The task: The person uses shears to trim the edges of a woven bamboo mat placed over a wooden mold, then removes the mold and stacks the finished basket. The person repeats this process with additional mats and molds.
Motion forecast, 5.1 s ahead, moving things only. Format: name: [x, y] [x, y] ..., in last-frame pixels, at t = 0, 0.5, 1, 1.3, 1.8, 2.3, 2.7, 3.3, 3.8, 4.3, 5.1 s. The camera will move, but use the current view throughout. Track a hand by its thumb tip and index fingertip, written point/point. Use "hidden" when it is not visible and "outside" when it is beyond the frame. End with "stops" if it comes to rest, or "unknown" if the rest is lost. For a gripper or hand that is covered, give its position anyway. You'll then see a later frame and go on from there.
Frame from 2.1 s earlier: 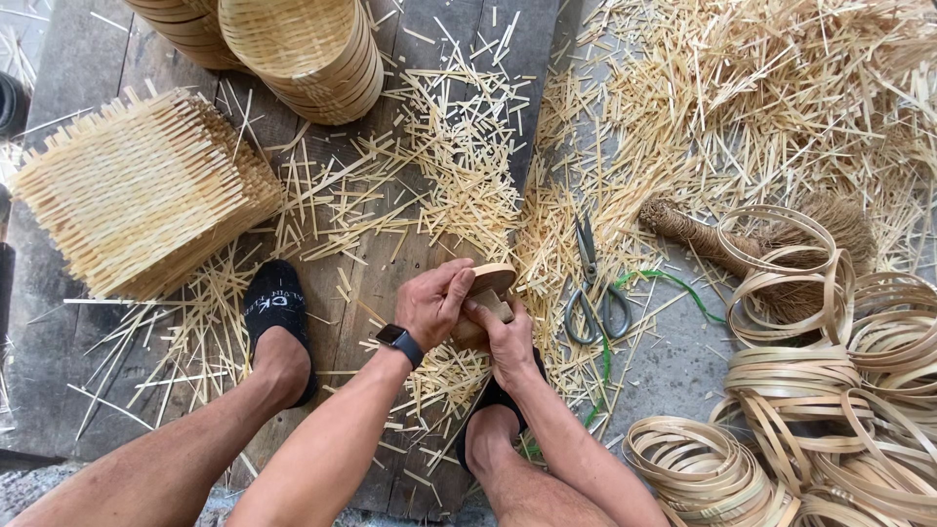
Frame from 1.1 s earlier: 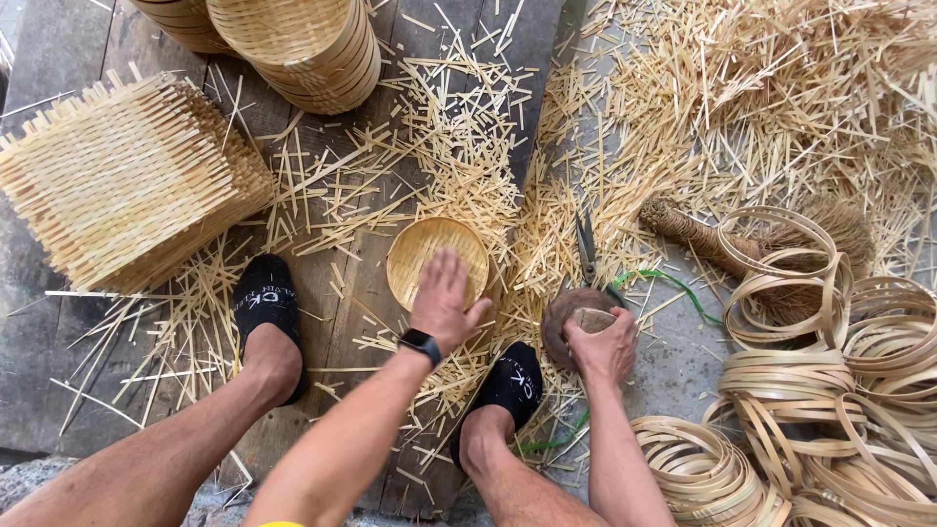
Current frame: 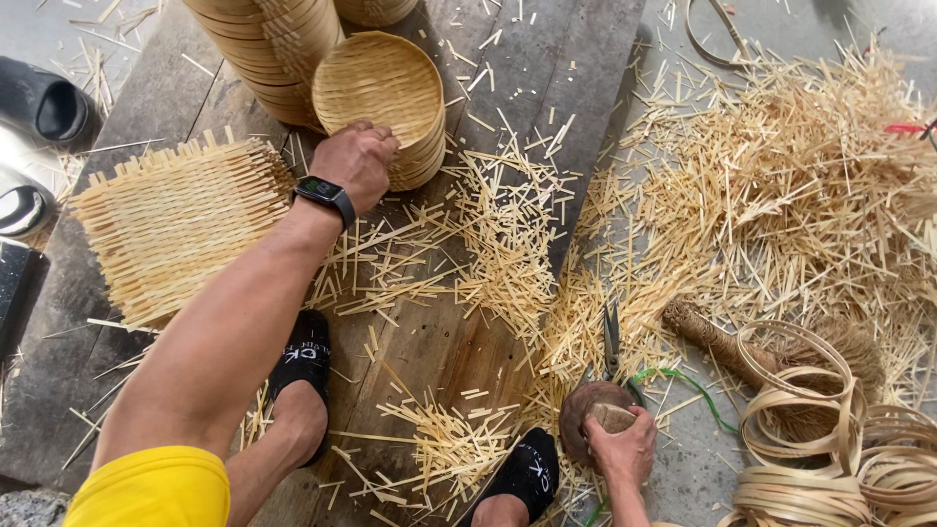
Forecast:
round woven bamboo basket: [378, 91] [379, 90] [397, 103] [404, 103] [400, 97] [400, 99] [400, 103] [399, 107] [413, 85] stops
left hand: [376, 144]/[394, 145] [313, 91]/[282, 89] [321, 86]/[334, 96] [332, 81]/[342, 95] [334, 81]/[351, 101] [332, 83]/[350, 109] [337, 85]/[354, 114] [339, 92]/[347, 125] [295, 96]/[310, 117] [156, 351]/[146, 294] [73, 408]/[58, 336]
right hand: [592, 422]/[638, 410] [547, 280]/[567, 233] [453, 96]/[447, 125] [458, 99]/[450, 131] [452, 97]/[439, 126] [452, 90]/[440, 127] [456, 94]/[446, 143] [453, 94]/[443, 140] [535, 198]/[553, 237] outside outside

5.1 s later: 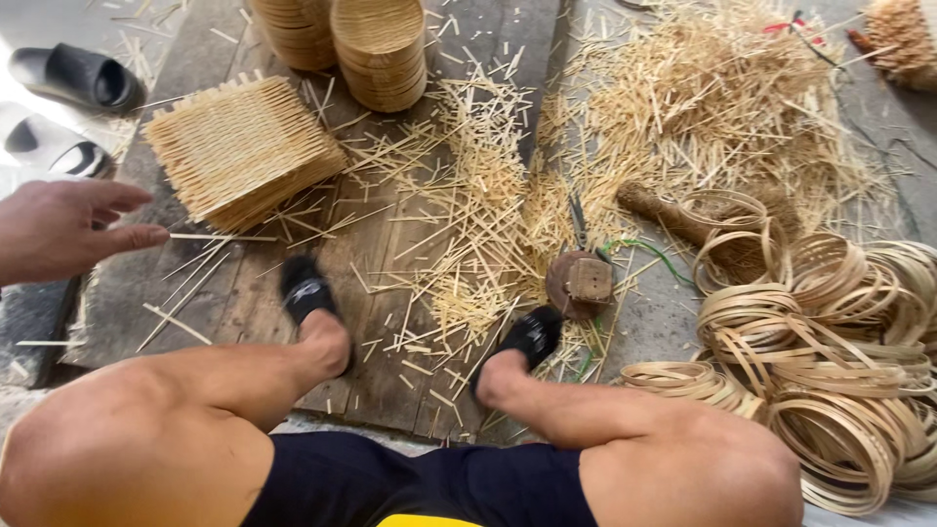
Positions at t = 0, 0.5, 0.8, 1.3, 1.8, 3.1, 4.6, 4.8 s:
round wooden mold: [580, 283] [580, 283] [580, 283] [580, 283] [595, 287] [485, 226] hidden hidden
woven bamboo mat: [234, 143] [234, 143] [234, 143] [234, 143] [234, 143] [252, 103] [497, 187] [504, 202]
left hand: [159, 242]/[137, 201] [281, 247]/[275, 209] [368, 291]/[375, 251] [380, 282]/[387, 239] [492, 278]/[486, 258] [283, 163]/[274, 148] [468, 228]/[503, 206] [482, 253]/[498, 223]
right hand: [605, 415]/[613, 414] [597, 419]/[610, 418] [598, 417]/[614, 416] [610, 365]/[630, 361] [582, 292]/[630, 271] [510, 270]/[502, 278] [568, 218]/[536, 222] [533, 226]/[534, 223]

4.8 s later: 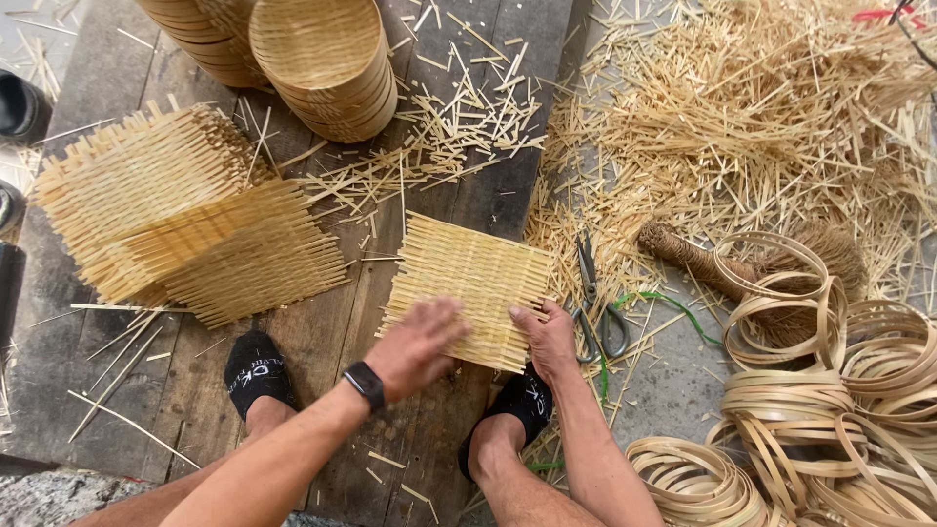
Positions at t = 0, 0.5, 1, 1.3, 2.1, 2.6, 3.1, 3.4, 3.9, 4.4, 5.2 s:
woven bamboo mat: [468, 290] [462, 286] [469, 293] [459, 297] [439, 295] stops
thin bamboo hoop: hidden hidden hidden hidden [686, 337] [521, 493] [481, 471] [447, 348] [444, 338] [399, 344] hidden
left hand: [444, 347]/[464, 309] [417, 282]/[400, 265] [420, 292]/[401, 276] [407, 284]/[371, 256] [357, 282]/[335, 256] [523, 308]/[561, 336] [422, 295]/[446, 368] [342, 270]/[425, 301] [313, 304]/[445, 326] [299, 261]/[308, 272] [331, 273]/[319, 251]
right hand: [511, 307]/[515, 296] [511, 301]/[515, 295] [532, 308]/[543, 295] [773, 302]/[790, 264] [672, 362]/[677, 361] [540, 408]/[524, 370] [448, 368]/[444, 355] [510, 294]/[506, 278] [522, 293]/[488, 285] [475, 322]/[447, 335] [585, 273]/[564, 276]

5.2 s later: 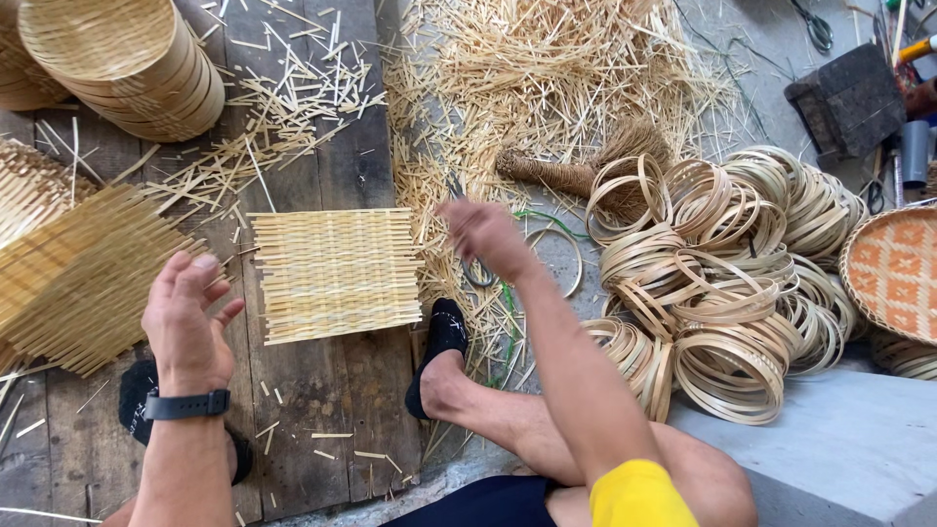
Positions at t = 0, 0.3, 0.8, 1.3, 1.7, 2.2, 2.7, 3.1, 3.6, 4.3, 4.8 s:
thin bamboo hoop: [550, 263] [557, 264] [530, 207] [369, 377] [352, 394] [286, 277] [306, 311] [311, 298] [322, 268] [333, 275] [336, 277]
left hand: [210, 264]/[190, 251] [231, 283]/[222, 271] [307, 254]/[298, 233] [287, 245]/[319, 291] [237, 234]/[284, 313] [198, 231]/[226, 247] [244, 240]/[235, 274] [243, 246]/[241, 276] [263, 260]/[259, 254] [282, 278]/[276, 268] [284, 279]/[278, 268]
right hand: [456, 211]/[441, 222] [532, 269]/[543, 265] [536, 207]/[534, 206] [328, 310]/[334, 289] [315, 305]/[300, 301] [395, 219]/[372, 250] [374, 222]/[400, 259] [392, 215]/[408, 252] [383, 253]/[387, 246] [387, 265]/[390, 254] [388, 266]/[390, 255]

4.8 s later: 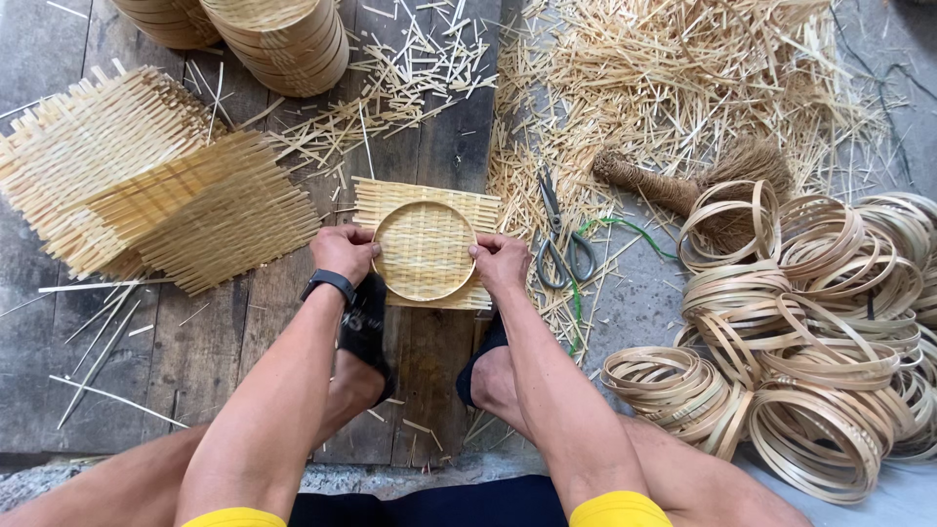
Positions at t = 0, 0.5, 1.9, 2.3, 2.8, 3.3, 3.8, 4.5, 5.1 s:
round wooden mold: hidden hidden hidden hidden [427, 241] [413, 264] [419, 261] [438, 245] [433, 256]
woven bamboo mat: [425, 247] [425, 247] [420, 229] [424, 239] [440, 212] [425, 250] [428, 242] [445, 225] [437, 239]
metal shears: [558, 237] [558, 237] [558, 237] [558, 237] [558, 237] [552, 248] [574, 309] [540, 258] [518, 275]
thin bamboo hoop: [425, 250] [428, 252] [427, 251] [427, 262] [431, 225] [413, 266] [418, 262] [435, 246] [430, 258]
left hand: [377, 245]/[373, 234] [379, 245]/[373, 235] [422, 199]/[422, 203] [413, 199]/[413, 221] [428, 230]/[416, 209] [405, 326]/[400, 304] [435, 289]/[406, 231] [441, 281]/[430, 216] [406, 285]/[437, 222]
right hand: [472, 249]/[475, 238] [473, 247]/[477, 239] [434, 204]/[432, 190] [439, 205]/[432, 214] [611, 228]/[620, 231] [550, 290]/[573, 268] [580, 328]/[589, 329] [526, 280]/[539, 289] [499, 300]/[518, 311]

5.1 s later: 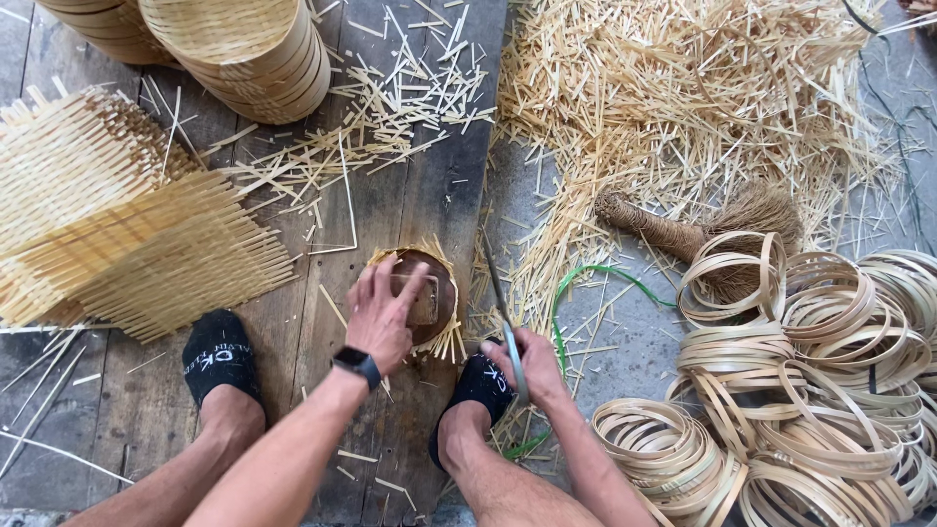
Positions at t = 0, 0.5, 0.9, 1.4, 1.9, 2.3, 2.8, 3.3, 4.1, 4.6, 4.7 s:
metal shears: [507, 325] [503, 308] [507, 301] [497, 291] [495, 289] [493, 286] [483, 287] [481, 287] [482, 286] [529, 264] [550, 259]
left hand: [385, 325]/[419, 262] [448, 331]/[408, 263] [433, 341]/[437, 265] [448, 326]/[403, 261] [444, 328]/[424, 257] [429, 340]/[444, 271] [417, 344]/[458, 303] [441, 340]/[430, 273] [432, 333]/[417, 262] [430, 308]/[402, 241] [410, 269]/[366, 239]
right hand: [484, 348]/[505, 357] [530, 317]/[536, 320] [529, 305]/[536, 306] [523, 299]/[531, 297] [518, 299]/[532, 296] [519, 299]/[534, 294] [502, 301]/[519, 285] [506, 300]/[520, 289] [508, 299]/[525, 289] [533, 297]/[551, 302] [540, 305]/[574, 295]

